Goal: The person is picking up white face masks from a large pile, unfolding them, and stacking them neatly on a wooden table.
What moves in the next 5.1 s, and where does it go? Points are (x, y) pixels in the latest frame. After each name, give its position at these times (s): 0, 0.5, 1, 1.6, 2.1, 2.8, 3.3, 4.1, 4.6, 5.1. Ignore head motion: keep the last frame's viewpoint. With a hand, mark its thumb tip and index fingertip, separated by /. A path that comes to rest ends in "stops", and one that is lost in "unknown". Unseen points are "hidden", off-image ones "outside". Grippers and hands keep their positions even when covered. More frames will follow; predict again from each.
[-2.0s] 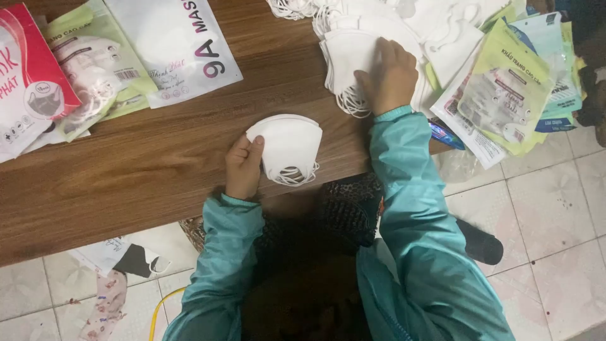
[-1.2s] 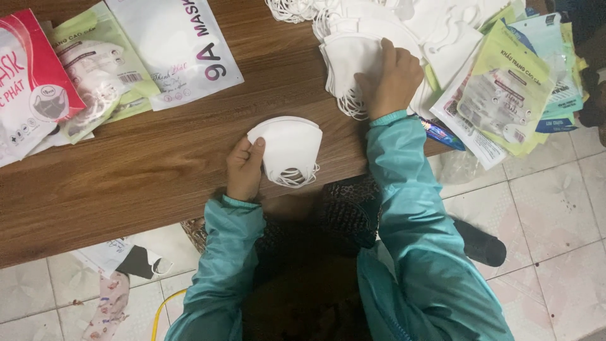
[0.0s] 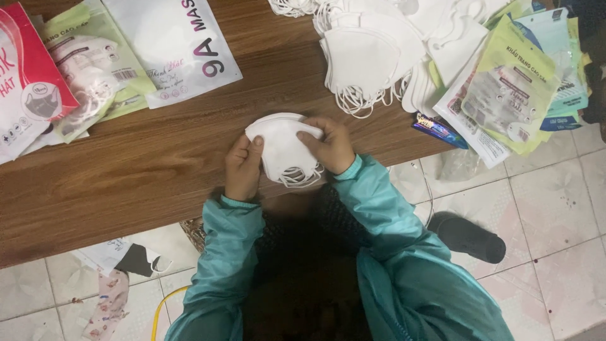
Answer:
white face mask: (361, 56) (361, 56) (360, 57) (350, 75) (294, 136) (291, 141) (291, 143) hidden hidden hidden
white face mask: hidden hidden hidden hidden (361, 55) (361, 55) (357, 58) (290, 139) stops
right hand: (298, 131)/(302, 124) (364, 70)/(388, 36) (370, 72)/(393, 36) (375, 73)/(380, 64) (310, 128)/(313, 124) (361, 68)/(385, 44) (375, 64)/(383, 50) (303, 129)/(308, 118) (338, 98)/(338, 88) (360, 70)/(383, 38)

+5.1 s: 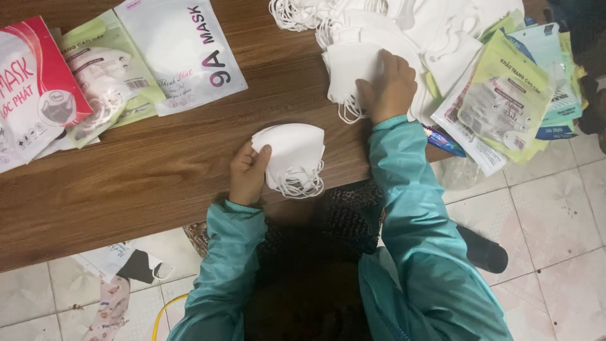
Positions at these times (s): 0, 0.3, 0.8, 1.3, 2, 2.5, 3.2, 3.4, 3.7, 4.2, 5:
stack of white face masks: (292, 156) (291, 156) (286, 160) (292, 155) (279, 161) (289, 176) (285, 158) (286, 157) (292, 175) (272, 159) (272, 154)
white face mask: (359, 69) (355, 73) (319, 121) (292, 147) hidden hidden hidden hidden hidden hidden hidden
left hand: (267, 148)/(268, 135) (267, 149)/(267, 135) (264, 146)/(264, 137) (264, 144)/(264, 133) (255, 148)/(249, 134) (249, 155)/(258, 138) (240, 168)/(253, 144) (249, 164)/(259, 143) (219, 169)/(244, 133) (264, 146)/(257, 133) (255, 146)/(258, 130)
right hand: (360, 82)/(383, 52) (371, 75)/(378, 64) (343, 105)/(344, 96) (328, 125)/(320, 116) (296, 187)/(299, 143) (301, 169)/(300, 151) (291, 169)/(297, 141) (292, 164)/(297, 140) (298, 177)/(297, 156) (304, 161)/(298, 133) (299, 156)/(299, 128)

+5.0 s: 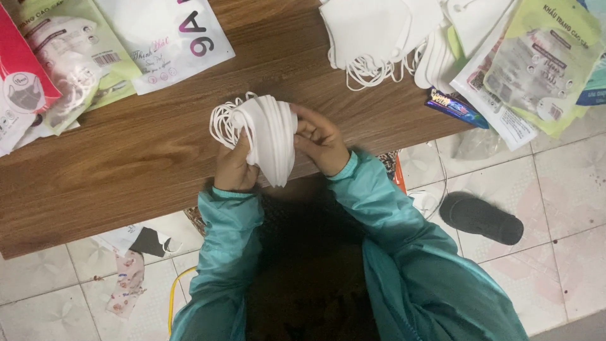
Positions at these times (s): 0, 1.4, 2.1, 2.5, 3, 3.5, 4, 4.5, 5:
right hand: (292, 137)/(291, 105) (298, 136)/(291, 119) (295, 146)/(290, 123) (299, 137)/(290, 124) (297, 141)/(289, 126) (297, 147)/(291, 126) (294, 148)/(290, 124) (292, 145)/(288, 122) (300, 143)/(296, 123)

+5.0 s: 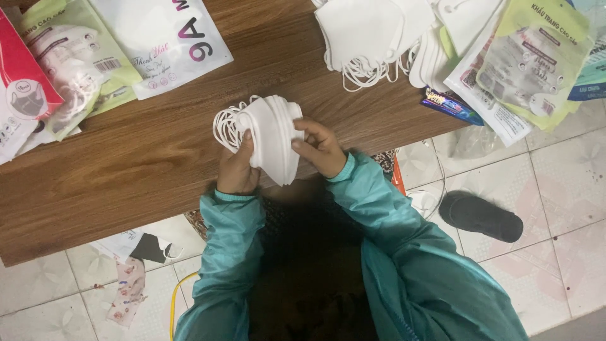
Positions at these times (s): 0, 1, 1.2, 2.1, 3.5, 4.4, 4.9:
stack of white face masks: (267, 135) (269, 135) (269, 135) (269, 135) (286, 140) (266, 126) (236, 115)
green mask pouch: (535, 57) (535, 57) (535, 57) (535, 57) (535, 57) (535, 57) (550, 48)
left hand: (247, 128)/(249, 110) (249, 131)/(249, 110) (250, 129)/(251, 110) (252, 130)/(253, 109) (293, 173)/(234, 108) (273, 144)/(260, 129) (257, 137)/(243, 126)
right hand: (297, 144)/(293, 124) (298, 135)/(298, 100) (300, 135)/(288, 121) (297, 143)/(289, 122) (295, 140)/(292, 111) (316, 118)/(309, 97) (491, 109)/(500, 85)

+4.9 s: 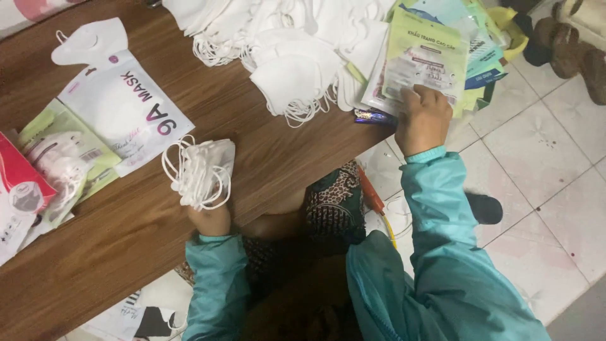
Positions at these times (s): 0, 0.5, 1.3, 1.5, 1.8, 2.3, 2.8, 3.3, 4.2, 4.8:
stack of white face masks: (203, 171) (203, 174) (200, 191) (269, 140) (295, 118) (291, 120) (291, 123) (221, 198) (240, 199) (216, 199)
green mask pouch: (425, 61) (428, 63) (223, 144) (210, 151) (221, 152) (157, 222) (156, 230) (188, 208) (181, 208) (219, 195)
left hand: (224, 185)/(210, 178) (209, 172)/(195, 176) (228, 201)/(208, 195) (257, 193)/(231, 171) (261, 190)/(237, 167) (182, 203)/(176, 191) (199, 215)/(177, 206) (232, 198)/(218, 183) (211, 200)/(200, 185) (269, 209)/(269, 197)
right hand: (406, 114)/(404, 95) (420, 84)/(417, 76) (208, 197)/(208, 186) (268, 143)/(275, 131) (298, 118)/(305, 110) (292, 120)/(299, 115) (290, 125)/(297, 116) (220, 193)/(217, 177) (238, 195)/(234, 172) (232, 210)/(223, 200)

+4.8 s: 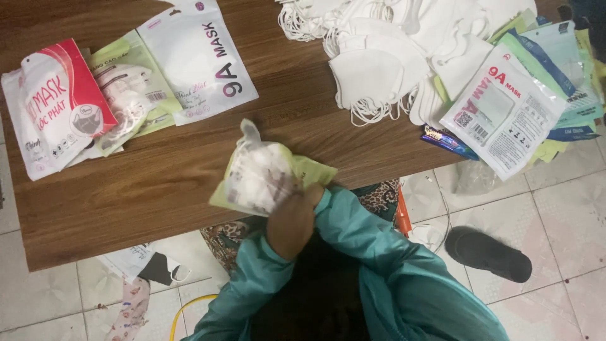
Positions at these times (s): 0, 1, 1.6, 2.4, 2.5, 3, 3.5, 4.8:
green mask pouch: (267, 174) (154, 54) (181, 66) stops
white face mask: (365, 75) (365, 75) (365, 75) (362, 77) (358, 75) (298, 157) (301, 155) (284, 162)
white face mask: hidden hidden hidden hidden hidden (366, 75) (360, 75) (311, 152)
left hand: (313, 204)/(315, 191) (167, 109)/(157, 66) (259, 134)/(251, 99) (285, 163)/(287, 152) (284, 163)/(286, 151) (277, 154)/(280, 147) (277, 151)/(283, 158) (270, 149)/(280, 144)
right hand: (274, 192)/(267, 179) (310, 164)/(303, 152) (340, 120)/(344, 112) (360, 89)/(373, 60) (357, 84)/(365, 66) (297, 161)/(304, 140) (360, 78)/(376, 47) (323, 133)/(326, 127)

